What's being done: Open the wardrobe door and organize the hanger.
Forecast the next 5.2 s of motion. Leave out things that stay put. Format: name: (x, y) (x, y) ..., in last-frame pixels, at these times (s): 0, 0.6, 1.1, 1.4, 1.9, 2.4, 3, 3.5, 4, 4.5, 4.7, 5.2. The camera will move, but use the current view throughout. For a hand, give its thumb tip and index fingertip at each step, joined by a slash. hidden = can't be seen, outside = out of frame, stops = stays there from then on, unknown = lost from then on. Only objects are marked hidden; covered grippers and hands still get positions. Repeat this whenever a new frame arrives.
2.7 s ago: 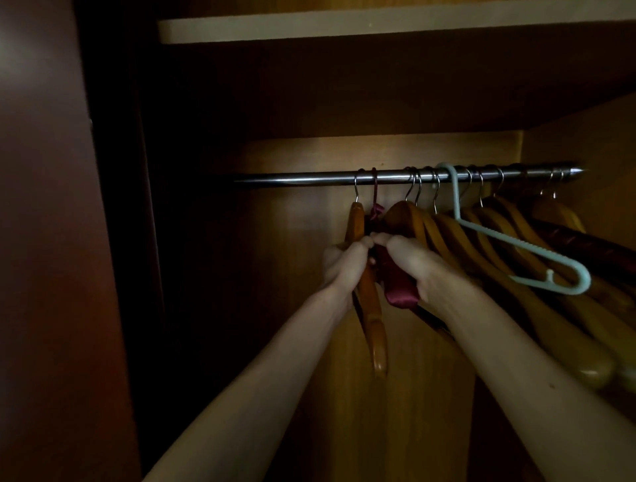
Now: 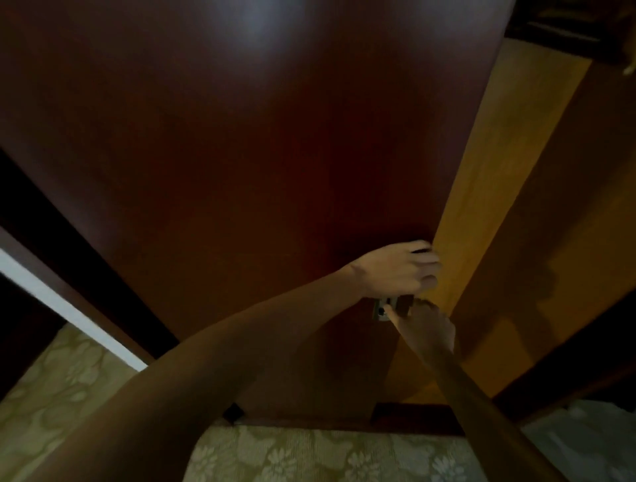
dark wooden sliding wardrobe door (inner panel): hidden hidden (89, 194) (82, 177) (105, 195) (168, 203) (257, 207) (325, 210) (373, 215) (379, 198) (393, 114) hidden
dark wooden sliding wardrobe door (outer panel): (278, 189) (252, 213) (252, 213) (251, 205) (258, 223) (295, 234) (386, 243) (454, 241) (503, 245) (513, 232) (503, 139) (381, 197)
left hand: (414, 277)/(420, 277) (122, 302)/(121, 294) (105, 281)/(96, 257) (107, 269)/(100, 274) (130, 267)/(105, 275) (183, 268)/(159, 267) (265, 269)/(243, 263) (329, 270)/(307, 265) (377, 272)/(358, 264) (379, 270)/(358, 270) (356, 225)/(344, 230) outside
right hand: (386, 303)/(405, 317) (163, 326)/(178, 332) (118, 291)/(131, 291) (125, 278)/(140, 284) (144, 280)/(158, 285) (175, 282)/(198, 290) (252, 282)/(276, 294) (318, 284)/(340, 296) (360, 286)/(384, 302) (363, 283)/(383, 305) (360, 248)/(365, 257) outside

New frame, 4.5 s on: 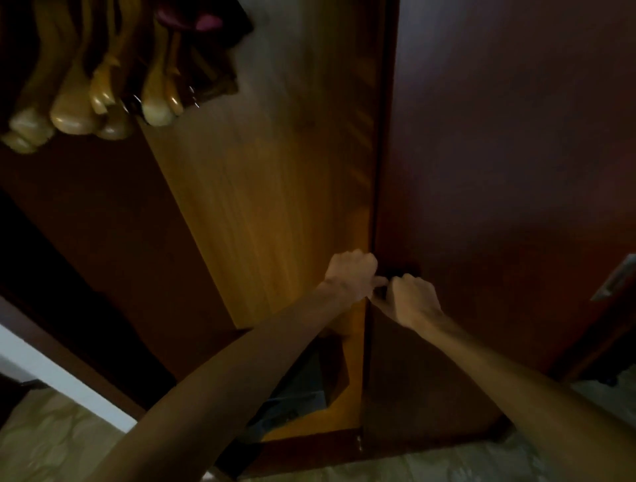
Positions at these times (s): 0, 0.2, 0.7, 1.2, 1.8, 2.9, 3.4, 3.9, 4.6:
dark wooden sliding wardrobe door (inner panel): (377, 209) (384, 131) hidden hidden hidden hidden hidden hidden hidden
dark wooden sliding wardrobe door (outer panel): (502, 224) (484, 143) (390, 203) stops
pair of red satin padded hangers: (194, 18) (194, 18) (194, 18) (206, 8) (261, 88) (217, 259) (245, 251) (269, 252) (241, 38)
left hand: (386, 276)/(366, 279) (362, 235)/(350, 241) outside outside (251, 53)/(245, 75) unknown
right hand: (371, 292)/(394, 309) (368, 256)/(374, 264) outside outside (250, 60)/(242, 84) (254, 248)/(255, 196) (256, 271)/(264, 259) (241, 242)/(255, 229) outside/(235, 6)

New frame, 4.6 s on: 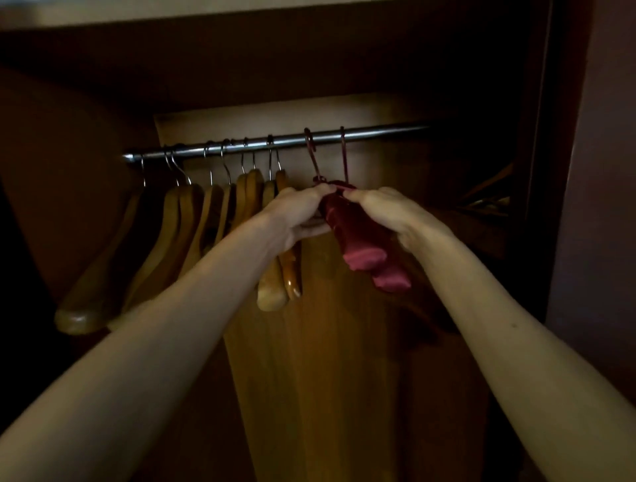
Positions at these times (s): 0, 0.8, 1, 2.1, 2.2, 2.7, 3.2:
pair of red satin padded hangers: (356, 231) (334, 198) (332, 209) (330, 204) stops
reddish-brown wooden hanger: (289, 248) (289, 248) (289, 248) (275, 195) (276, 195) (281, 191) (302, 289)
pale worn wooden hanger: (270, 273) (270, 273) (270, 273) (267, 260) (270, 260) (272, 234) (293, 300)
left hand: (339, 187)/(333, 195) (315, 177)/(318, 177) (315, 180)/(309, 178) (303, 219)/(276, 213) (305, 220)/(278, 210) (307, 202)/(281, 204) (328, 275)/(316, 279)
right hand: (344, 190)/(347, 202) (325, 176)/(326, 189) (322, 181)/(327, 191) (254, 297)/(286, 231) (258, 293)/(289, 231) (275, 265)/(296, 209) (297, 331)/(312, 280)

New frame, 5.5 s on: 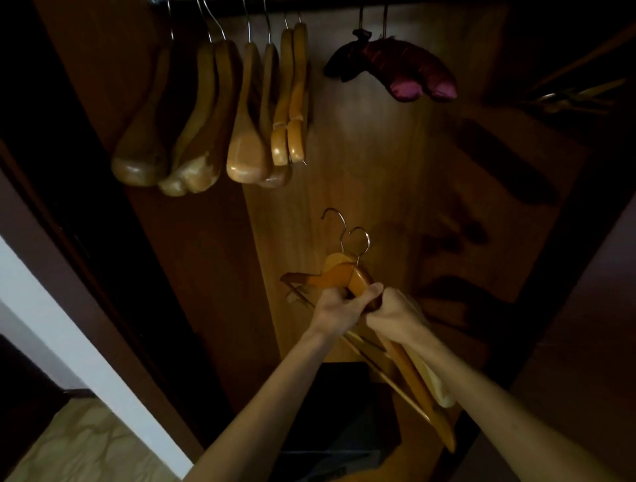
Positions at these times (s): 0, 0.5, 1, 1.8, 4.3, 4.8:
reddish-brown wooden hanger: (366, 298) (378, 275) (366, 153) (330, 81) (320, 105) (320, 105)
pale worn wooden hanger: (402, 343) (429, 284) (394, 184) (365, 92) (342, 122) (342, 122)
pair of wooden clip hangers: (289, 94) (289, 94) (289, 94) (289, 94) (323, 277) (328, 311)
left hand: (378, 287)/(372, 301) (370, 200)/(362, 231) (337, 59)/(333, 101) (334, 1)/(335, 37) unknown
right hand: (359, 316)/(363, 300) (394, 257)/(413, 227) (359, 134)/(359, 141) (350, 47)/(353, 62) (308, 321)/(318, 293) (355, 307)/(356, 270)

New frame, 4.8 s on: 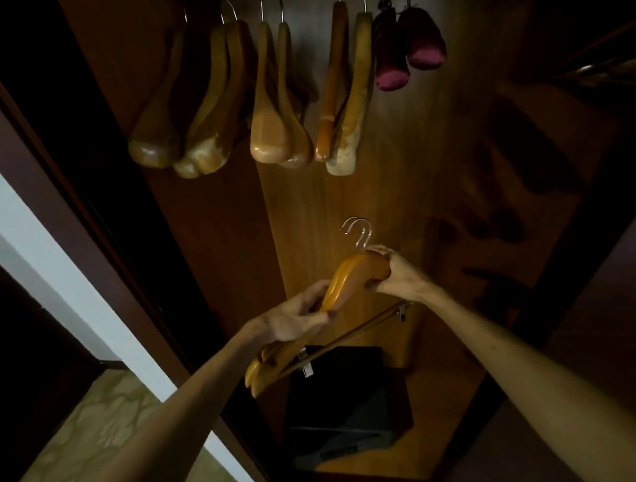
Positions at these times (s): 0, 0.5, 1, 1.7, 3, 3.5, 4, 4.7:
pair of wooden clip hangers: (338, 293) (361, 260) (371, 308) (350, 269) (329, 90) (321, 86) (315, 82) (312, 113)
left hand: (337, 316)/(345, 289) (317, 271)/(314, 252) (360, 264)/(357, 277) (321, 186)/(321, 211) (294, 9)/(322, 44) unknown
right hand: (365, 290)/(368, 254) (366, 281)/(371, 278) (341, 290)/(345, 280) (316, 211)/(309, 219) (307, 32)/(306, 50) unknown

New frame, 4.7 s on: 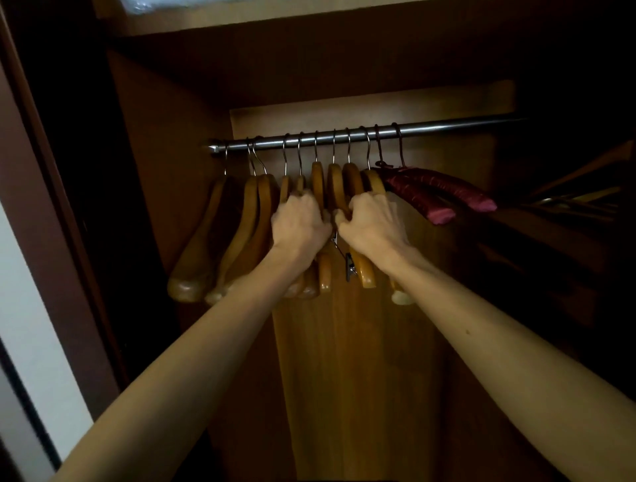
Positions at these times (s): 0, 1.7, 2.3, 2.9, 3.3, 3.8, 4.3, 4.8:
dark wooden sliding wardrobe door (inner panel): hidden (585, 428) (554, 401) (517, 407) (487, 418) (456, 413) (409, 429) (379, 435)
left hand: (325, 208)/(312, 208) (581, 467)/(558, 458) (535, 466)/(519, 459) (483, 463)/(441, 474) (427, 473)/outside (353, 472)/outside (289, 471)/outside (245, 468)/(235, 465)
right hand: (337, 210)/(347, 218) outside outside outside outside outside outside outside

